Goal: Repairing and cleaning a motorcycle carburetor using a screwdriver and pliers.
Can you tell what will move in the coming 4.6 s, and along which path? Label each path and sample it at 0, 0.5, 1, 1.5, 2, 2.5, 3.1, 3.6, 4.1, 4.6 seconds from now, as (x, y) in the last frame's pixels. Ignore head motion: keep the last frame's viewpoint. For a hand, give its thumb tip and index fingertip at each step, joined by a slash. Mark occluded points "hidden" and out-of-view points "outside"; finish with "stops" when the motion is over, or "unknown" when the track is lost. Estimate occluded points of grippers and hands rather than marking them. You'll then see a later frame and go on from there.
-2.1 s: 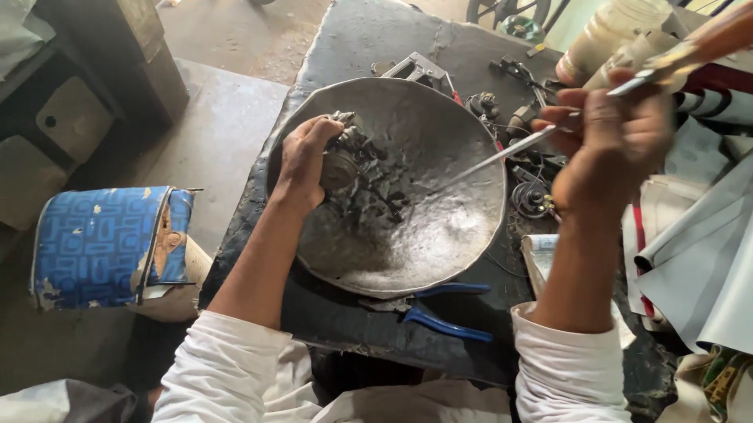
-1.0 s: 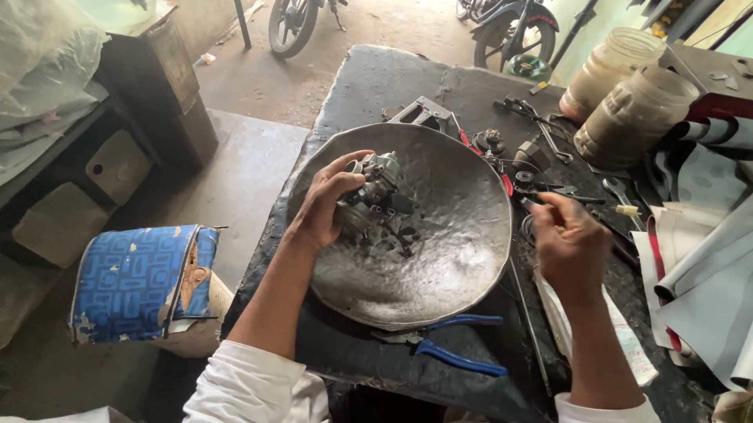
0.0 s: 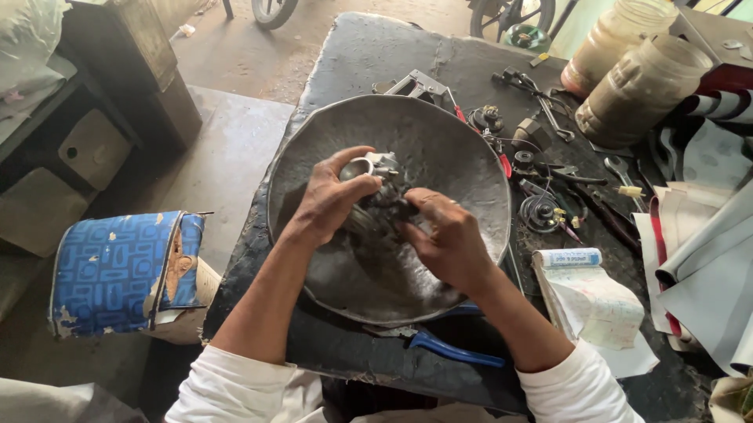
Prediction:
metal carburetor: (376, 190) (351, 180) (356, 190) (357, 202) (355, 197) (367, 187) (382, 181) stops
small black tubular carburetor part: (404, 209) (415, 201) (418, 212) (418, 213) (416, 215) (432, 226) (436, 219) hidden hidden hidden
left hand: (375, 183)/(375, 151) (346, 161)/(357, 144) (348, 157)/(362, 165) (359, 170)/(365, 171) (348, 164)/(359, 168) (347, 152)/(372, 158) (354, 142)/(383, 160) (353, 147)/(379, 154) (353, 151)/(371, 159) (357, 150)/(376, 161)
right hand: (403, 224)/(406, 194) (427, 202)/(417, 185) (434, 199)/(414, 192) (434, 201)/(415, 194) (425, 213)/(417, 196) (401, 232)/(406, 206) (407, 219)/(424, 185) (401, 225)/(404, 196) (403, 214)/(397, 221) (419, 205)/(406, 204)

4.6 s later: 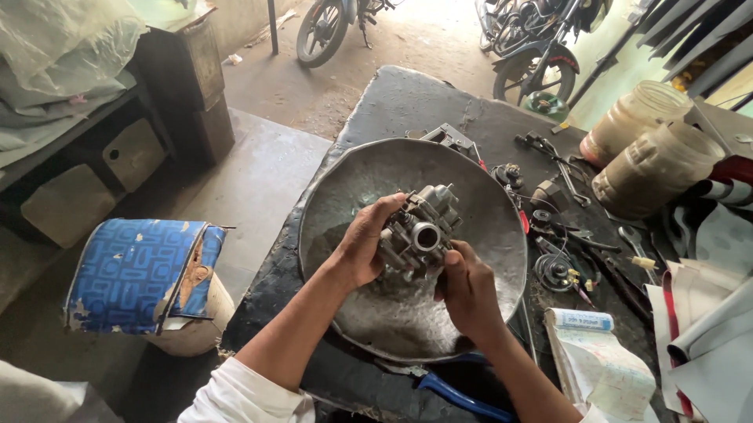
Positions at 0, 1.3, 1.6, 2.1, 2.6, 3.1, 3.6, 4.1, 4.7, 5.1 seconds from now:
metal carburetor: (419, 229) (415, 229) (412, 228) (417, 228) (410, 228) (391, 210) (390, 209) (384, 203) (382, 206) (382, 210)
left hand: (399, 193)/(413, 205) (389, 187)/(412, 205) (388, 188)/(408, 202) (391, 188)/(413, 206) (387, 189)/(406, 204) (360, 176)/(387, 190) (359, 175)/(382, 185) (351, 173)/(374, 182) (349, 177)/(376, 186) (354, 180)/(375, 190)
right hand: (450, 252)/(435, 248) (441, 254)/(435, 241) (434, 254)/(434, 237) (444, 252)/(440, 242) (445, 243)/(434, 248) (450, 255)/(440, 234) (455, 257)/(449, 234) (454, 258)/(451, 235) (456, 259)/(447, 241) (441, 273)/(439, 260)

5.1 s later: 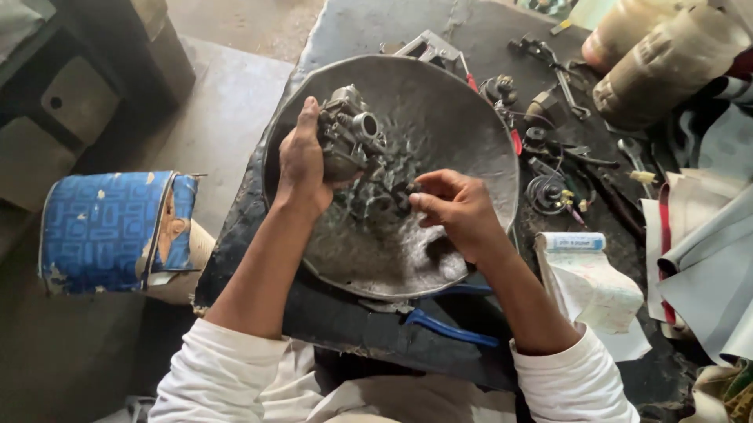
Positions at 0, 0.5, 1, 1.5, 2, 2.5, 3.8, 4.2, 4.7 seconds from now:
metal carburetor: (346, 134) (363, 136) (392, 145) (401, 162) (397, 157) (397, 150) stops
small black tubular carburetor part: (413, 192) (406, 204) stops
left hand: (309, 100)/(337, 112) (330, 98)/(354, 114) (373, 112)/(370, 106) (413, 143)/(379, 116) (392, 124)/(380, 126) (364, 106)/(397, 125) (362, 114)/(383, 127) (360, 113)/(382, 123) (360, 111)/(387, 125)
right hand: (416, 199)/(414, 185) (409, 216)/(417, 209) (419, 184)/(434, 147) (427, 174)/(426, 161) (423, 178)/(419, 164) (426, 177)/(435, 150) (418, 181)/(431, 158) (409, 180)/(429, 149) (430, 163)/(430, 152)

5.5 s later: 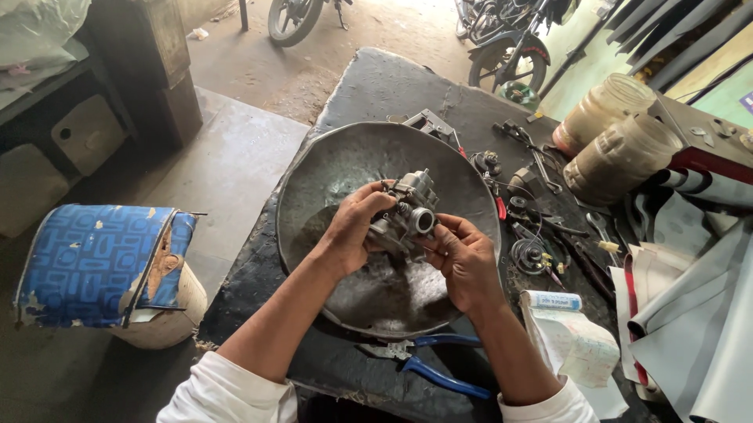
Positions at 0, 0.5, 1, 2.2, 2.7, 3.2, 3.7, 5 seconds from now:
left hand: (390, 197)/(402, 186) (403, 207)/(404, 192) (370, 185)/(396, 198) (390, 206)/(423, 227) (376, 187)/(401, 190) (384, 189)/(407, 183) (373, 188)/(400, 197) (377, 183)/(403, 185)
right hand: (441, 225)/(433, 217) (442, 227)/(428, 219) (413, 240)/(427, 211) (424, 239)/(444, 209) (432, 230)/(438, 205) (453, 221)/(436, 211) (430, 236)/(440, 203) (433, 236)/(443, 214)

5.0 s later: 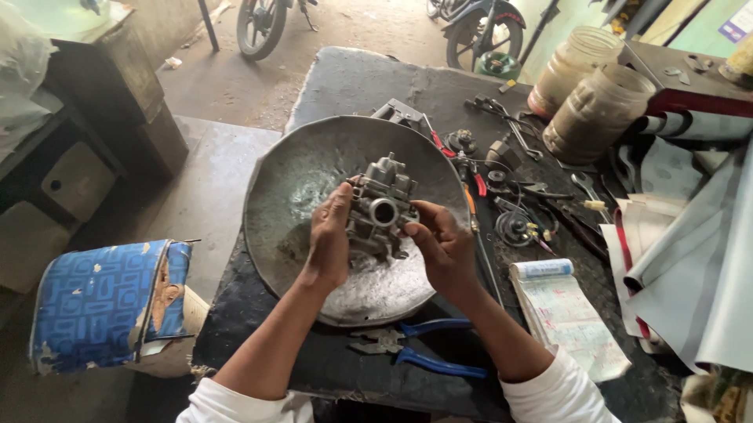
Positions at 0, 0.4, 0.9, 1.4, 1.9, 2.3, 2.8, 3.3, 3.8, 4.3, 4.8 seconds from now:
left hand: (343, 186)/(371, 182) (349, 195)/(366, 174) (372, 207)/(367, 180) (346, 197)/(370, 192) (341, 185)/(362, 187) (348, 191)/(367, 182) (346, 191)/(365, 182) (337, 186)/(360, 175) (349, 189)/(367, 187) (368, 196)/(380, 185) (358, 191)/(376, 198)
right hand: (409, 228)/(416, 204) (404, 220)/(409, 192) (411, 223)/(409, 201) (399, 232)/(412, 207) (389, 242)/(404, 210) (401, 232)/(400, 217) (390, 245)/(405, 214) (393, 242)/(407, 208) (411, 223)/(417, 198) (419, 219)/(422, 192) (407, 227)/(416, 194)

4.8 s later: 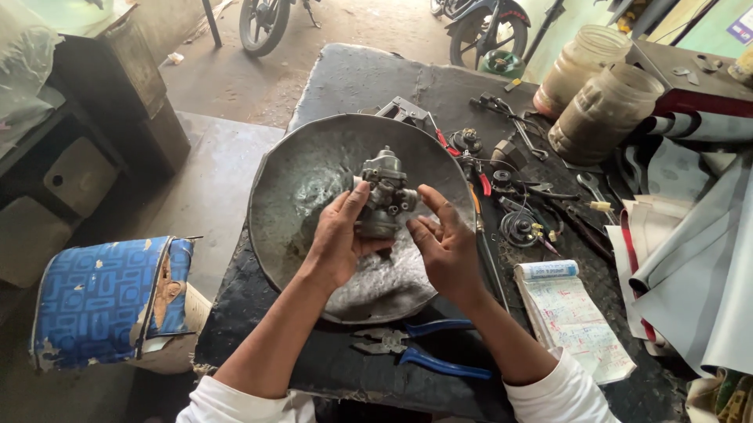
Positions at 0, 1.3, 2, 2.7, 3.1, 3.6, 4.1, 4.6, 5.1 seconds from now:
metal carburetor: (382, 196) (361, 189) (354, 202) (348, 194) (347, 195) (347, 201) (359, 202) stops
long orange-handled screwdriver: (487, 249) (494, 260) (518, 249) (546, 212) (567, 225) (552, 189) (540, 160) (531, 137) (521, 141)
left hand: (360, 185)/(379, 193) (341, 178)/(354, 183) (334, 176)/(347, 181) (320, 170)/(344, 177) (325, 172)/(340, 181) (326, 173)/(341, 185) (341, 176)/(356, 186) stops
right hand: (410, 222)/(419, 189) (474, 238)/(488, 241) (509, 208)/(508, 214) (546, 189)/(527, 189) (593, 207)/(568, 190) unknown

